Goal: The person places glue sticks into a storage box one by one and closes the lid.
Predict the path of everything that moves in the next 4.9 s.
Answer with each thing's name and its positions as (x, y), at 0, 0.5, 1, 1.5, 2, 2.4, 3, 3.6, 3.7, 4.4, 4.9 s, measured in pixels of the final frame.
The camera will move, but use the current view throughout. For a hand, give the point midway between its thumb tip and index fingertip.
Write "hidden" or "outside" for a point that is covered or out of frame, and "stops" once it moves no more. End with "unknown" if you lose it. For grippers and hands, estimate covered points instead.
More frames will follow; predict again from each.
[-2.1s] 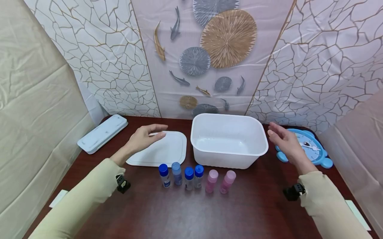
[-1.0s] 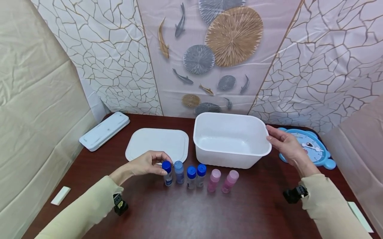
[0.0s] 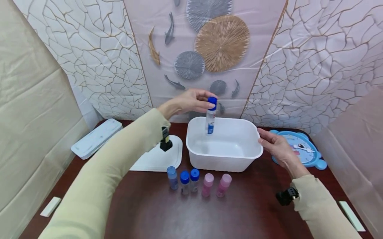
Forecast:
clear glue stick with dark blue cap: (211, 116) (235, 126) (236, 134) (237, 138) stops
left hand: (218, 103) (243, 117) (244, 126) (244, 130) (244, 134) (244, 133) (243, 130) (216, 134) (202, 141) (178, 173) (177, 165)

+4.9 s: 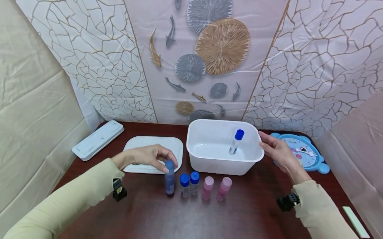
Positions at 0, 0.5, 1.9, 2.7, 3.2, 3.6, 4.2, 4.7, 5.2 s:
light blue glue stick: (170, 177) (199, 128) (240, 151) stops
clear glue stick with dark blue cap: (185, 185) (185, 185) (185, 185) (185, 185) (185, 185) (185, 185) (184, 185) (178, 170) (197, 129)
left hand: (177, 167) (204, 116) (249, 148) (245, 139) (197, 156) (189, 173) (190, 180) (184, 160) (201, 117)

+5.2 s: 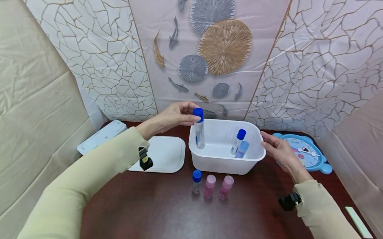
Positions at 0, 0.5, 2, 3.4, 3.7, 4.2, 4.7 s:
clear glue stick with dark blue cap: (199, 128) (221, 136) (224, 138) stops
clear glue stick with dark blue cap: (196, 182) (196, 182) (196, 182) (196, 182) (196, 164) (217, 137) (224, 148)
left hand: (203, 116) (226, 127) (226, 125) (203, 175) (204, 152) (223, 130) (231, 145)

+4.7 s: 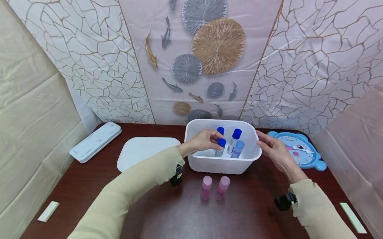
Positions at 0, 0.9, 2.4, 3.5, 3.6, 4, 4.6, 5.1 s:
pink glue stick: (206, 187) (206, 187) (206, 188) (202, 134) (202, 135) (203, 138) stops
left hand: (226, 145) (226, 141) (213, 183) (208, 123) (208, 125) (210, 130) stops

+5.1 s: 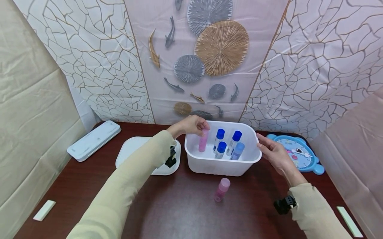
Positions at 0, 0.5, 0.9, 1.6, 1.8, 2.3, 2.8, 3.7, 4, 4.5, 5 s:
pink glue stick: (222, 189) (222, 189) (222, 189) (222, 189) (222, 189) (221, 178) (207, 136) (203, 146) stops
left hand: (209, 133) (208, 125) (222, 156) (231, 183) (231, 186) (230, 168) (213, 124) (210, 141) (210, 144) (209, 147) (209, 142)

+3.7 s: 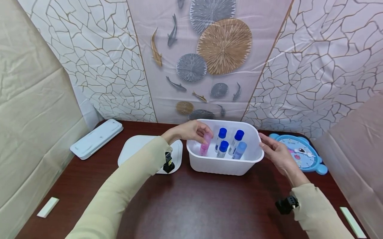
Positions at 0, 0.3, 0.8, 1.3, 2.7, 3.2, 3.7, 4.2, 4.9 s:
white storage box lid: (148, 153) (148, 153) (148, 153) (148, 153) (148, 153) (148, 153) (149, 155) (146, 155) (142, 145)
left hand: (212, 141) (212, 143) (211, 146) (211, 141) (128, 143) (128, 147) (127, 149) (124, 148) (120, 142)
right hand: (263, 137) (262, 137) (262, 137) (263, 137) (261, 138) (261, 138) (262, 138) (275, 129) (205, 135)

